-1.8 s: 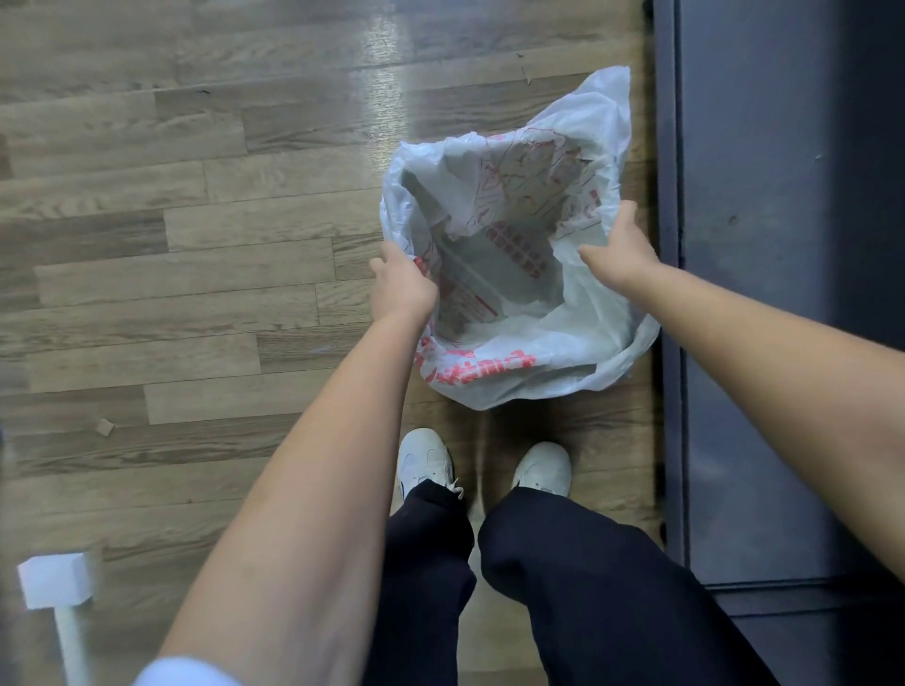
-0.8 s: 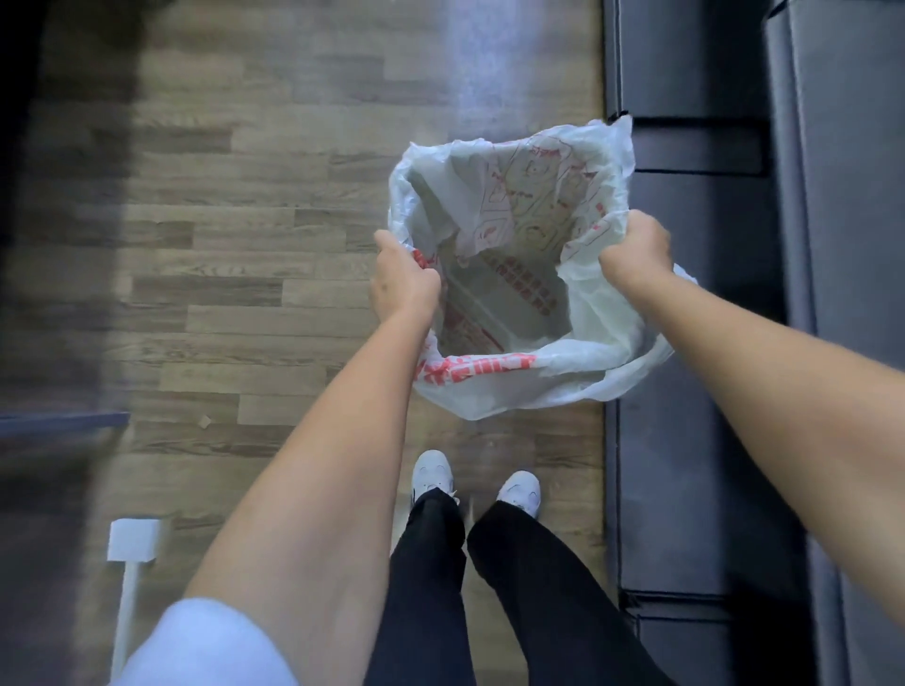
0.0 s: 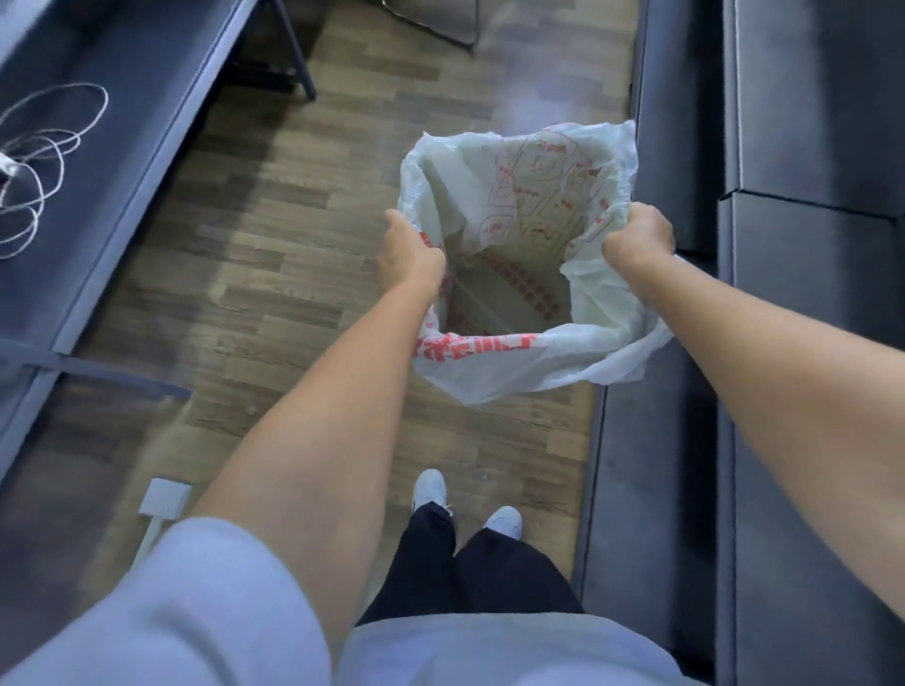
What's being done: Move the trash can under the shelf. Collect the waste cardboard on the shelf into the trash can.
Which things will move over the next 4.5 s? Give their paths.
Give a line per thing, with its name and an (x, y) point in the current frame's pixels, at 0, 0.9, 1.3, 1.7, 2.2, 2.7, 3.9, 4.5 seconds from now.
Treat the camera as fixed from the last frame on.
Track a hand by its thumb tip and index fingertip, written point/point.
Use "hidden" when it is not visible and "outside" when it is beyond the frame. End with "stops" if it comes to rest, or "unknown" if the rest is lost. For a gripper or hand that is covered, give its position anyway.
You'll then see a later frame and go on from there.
green trash can with white bag liner: (520, 262) (258, 125) (238, 21) outside outside outside outside outside
left hand: (420, 250)/(409, 231) (152, 156)/(116, 151) (151, 67)/(120, 74) (117, 5)/(91, 14) outside outside outside outside
right hand: (622, 231)/(609, 231) (309, 56)/(307, 63) outside outside outside outside outside outside

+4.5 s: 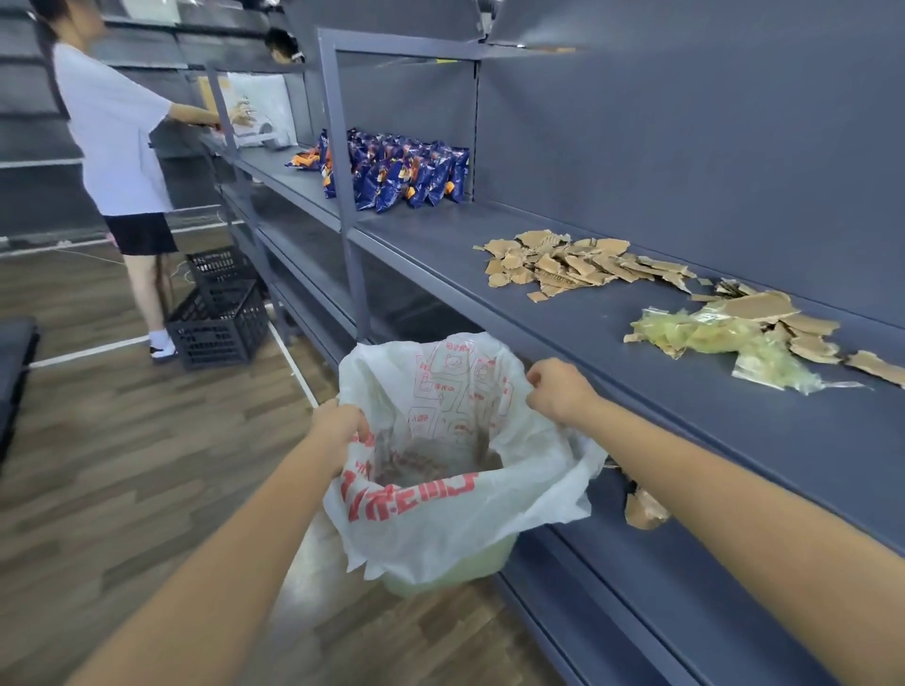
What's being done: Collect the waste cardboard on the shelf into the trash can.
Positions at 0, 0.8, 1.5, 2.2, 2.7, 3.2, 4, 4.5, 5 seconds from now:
green trash can with white bag liner: (445, 455) (478, 472) (484, 479) (503, 468) (513, 468) (513, 462) (511, 462) (506, 470) (506, 462)
crumpled yellowish plastic tape: (721, 344) (733, 345) (574, 353) hidden hidden hidden hidden hidden hidden
small square cardboard scrap: hidden hidden (686, 346) (626, 394) (575, 435) hidden hidden hidden hidden
bunch of large cardboard pieces: (775, 317) (775, 317) (775, 317) (775, 317) (775, 317) (779, 319) (641, 330) (653, 324) (626, 325)
left hand: (362, 446)/(360, 418) (398, 454)/(387, 427) (418, 442)/(419, 412) (430, 444)/(423, 419) (448, 435)/(436, 409) (446, 431)/(433, 404) (444, 434)/(428, 405) (443, 435)/(430, 408) (437, 433)/(420, 403)
right hand: (541, 396)/(533, 397) (622, 345)/(630, 329) (496, 410)/(473, 381) (630, 332)/(633, 310) (548, 385)/(534, 368) (738, 327)/(765, 310) (588, 357)/(594, 352) (523, 402)/(522, 388) (586, 336)/(593, 323)

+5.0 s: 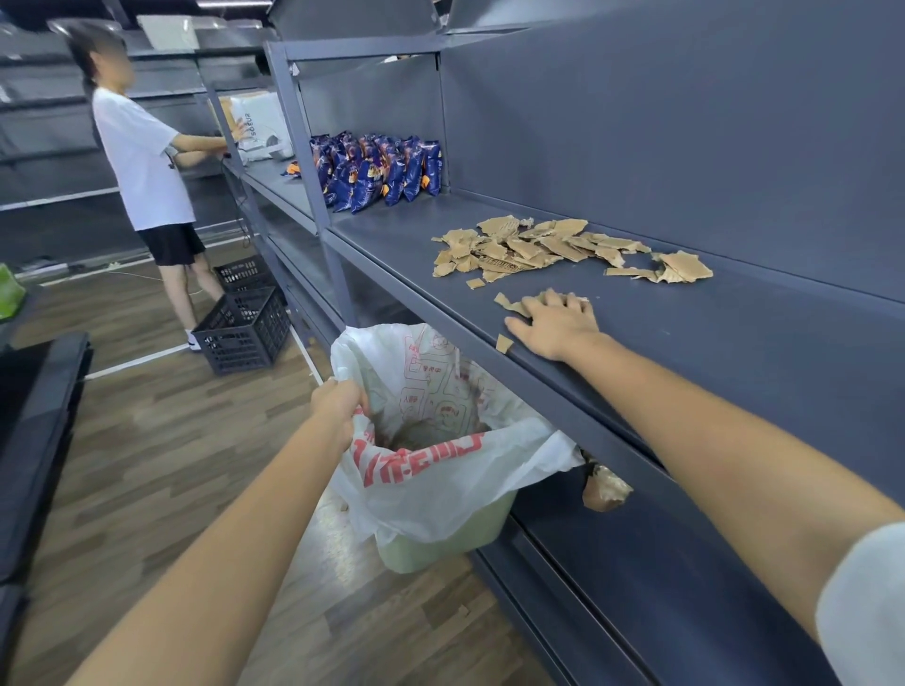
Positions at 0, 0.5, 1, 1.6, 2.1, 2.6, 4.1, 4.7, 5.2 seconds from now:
green trash can with white bag liner: (436, 446) (431, 452) (434, 446) (436, 446) (436, 446) (439, 442) (422, 433) (366, 368) (371, 359)
small cardboard scrap: (503, 344) hidden hidden hidden (462, 336) hidden hidden hidden hidden
pile of torn cardboard scraps: (505, 248) (505, 248) (505, 248) (505, 248) (505, 248) (505, 248) (505, 248) (494, 246) (473, 256)
left hand: (359, 420)/(354, 392) (359, 422)/(361, 395) (357, 420)/(356, 391) (356, 420)/(352, 389) (357, 422)/(352, 389) (361, 414)/(361, 393) (345, 413)/(351, 384) (305, 345)/(313, 332) (319, 327)/(325, 321)
right hand: (508, 319)/(526, 306) (413, 396)/(419, 380) (505, 331)/(502, 328) (515, 331)/(509, 335) (473, 330)/(479, 335) (525, 310)/(533, 300) (446, 320)/(453, 303) (445, 263)/(462, 241) (423, 269)/(435, 259)

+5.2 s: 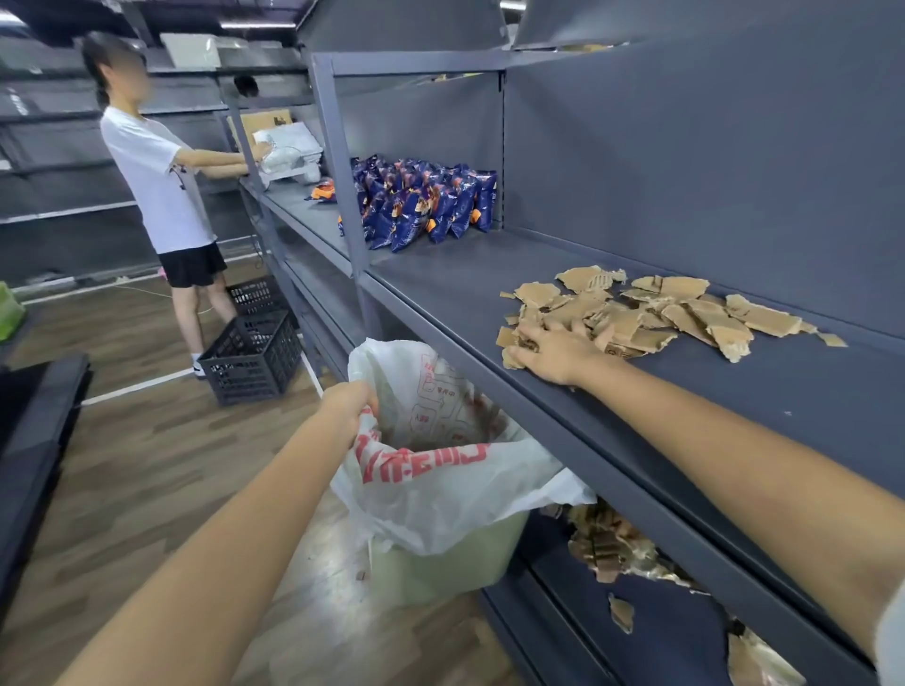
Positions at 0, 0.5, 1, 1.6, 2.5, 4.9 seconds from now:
green trash can with white bag liner: (438, 467) (443, 471) (444, 472) (438, 473) (448, 475) (419, 444)
pile of torn cardboard scraps: (573, 328) (518, 355) (494, 358) hidden hidden hidden
bunch of torn cardboard scraps: (693, 315) (693, 315) (693, 315) (693, 315) (707, 310) (530, 304)
left hand: (371, 423)/(377, 410) (370, 426)/(371, 411) (372, 431)/(367, 413) (372, 431)/(371, 414) (374, 438)/(383, 419) (350, 399)/(358, 391)
right hand: (508, 344)/(516, 327) (455, 379)/(453, 360) (493, 337)/(495, 322) (424, 388)/(427, 376) (590, 314)/(604, 285) (506, 291)/(516, 276)

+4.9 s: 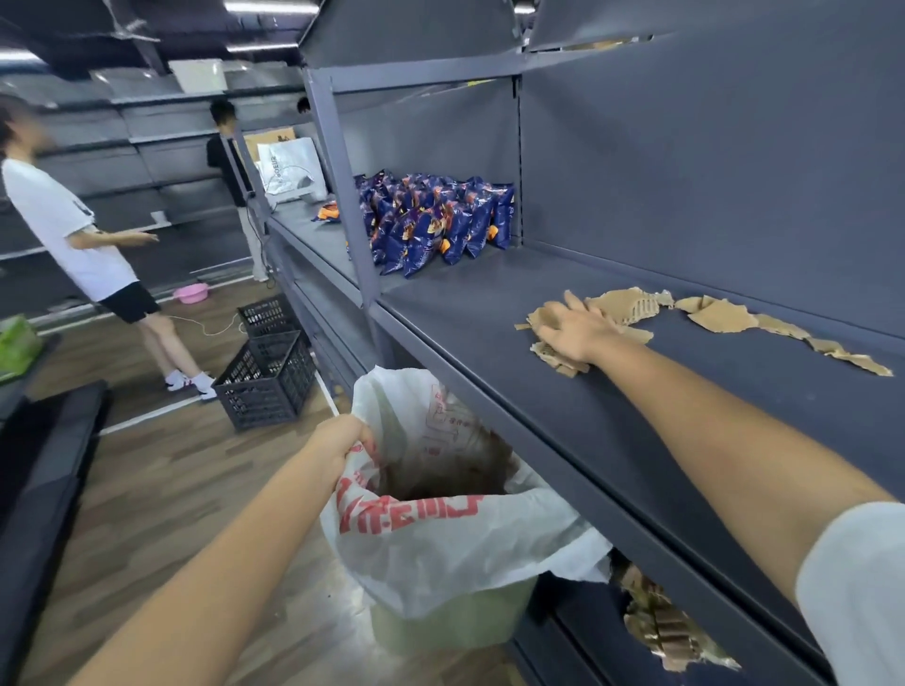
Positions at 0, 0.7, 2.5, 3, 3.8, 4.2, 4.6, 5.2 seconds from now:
green trash can with white bag liner: (445, 509) (443, 515) (438, 525) (455, 553) (502, 595) (495, 591) (495, 583) (490, 591)
bunch of flat cardboard pieces: (672, 308) (672, 308) (502, 411) hidden hidden hidden hidden hidden
bunch of small cardboard bits: (827, 347) (827, 347) (827, 347) (827, 347) (853, 343) (814, 344) (605, 407) hidden
left hand: (364, 460)/(373, 447) (360, 459)/(372, 455) (368, 471)/(370, 457) (367, 504)/(373, 489) (425, 557)/(420, 507) (413, 550)/(407, 502) (408, 541)/(410, 498) (401, 543)/(399, 499)
right hand: (536, 324)/(546, 304) (415, 446)/(421, 435) (477, 464)/(460, 431) (528, 416)/(519, 394) (768, 347)/(777, 327) (719, 345)/(740, 327) (540, 445)/(534, 400) (477, 494)/(462, 479)

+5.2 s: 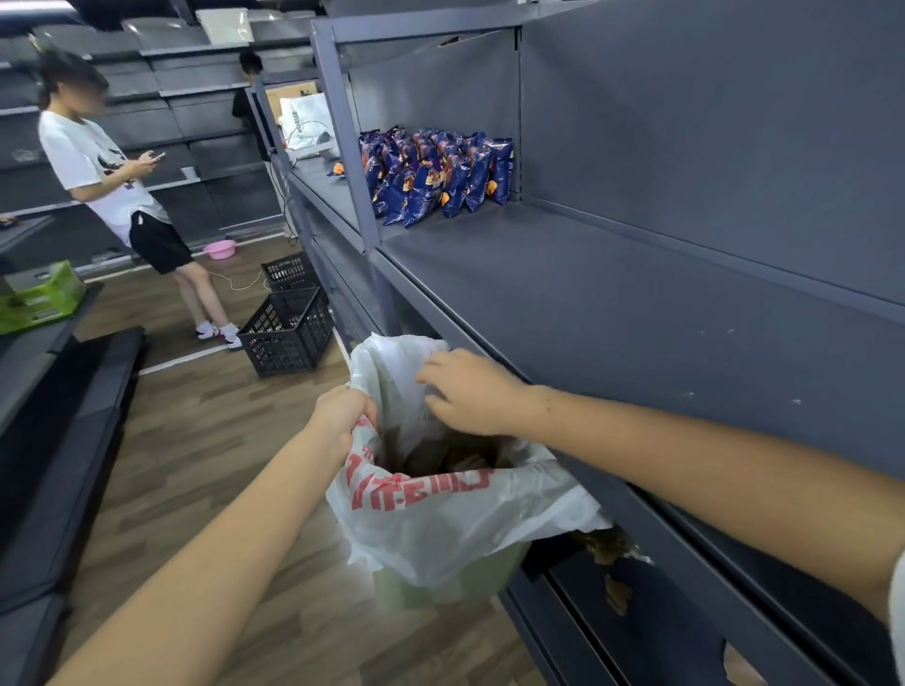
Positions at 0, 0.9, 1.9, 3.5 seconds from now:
green trash can with white bag liner: (441, 477) (447, 478) (451, 484) (444, 496)
left hand: (369, 431)/(373, 403) (374, 436)/(382, 401) (375, 447)/(375, 407) (363, 470)/(372, 439)
right hand: (429, 392)/(422, 385) (522, 382)/(513, 369) (452, 413)/(451, 392) (457, 488)/(466, 477)

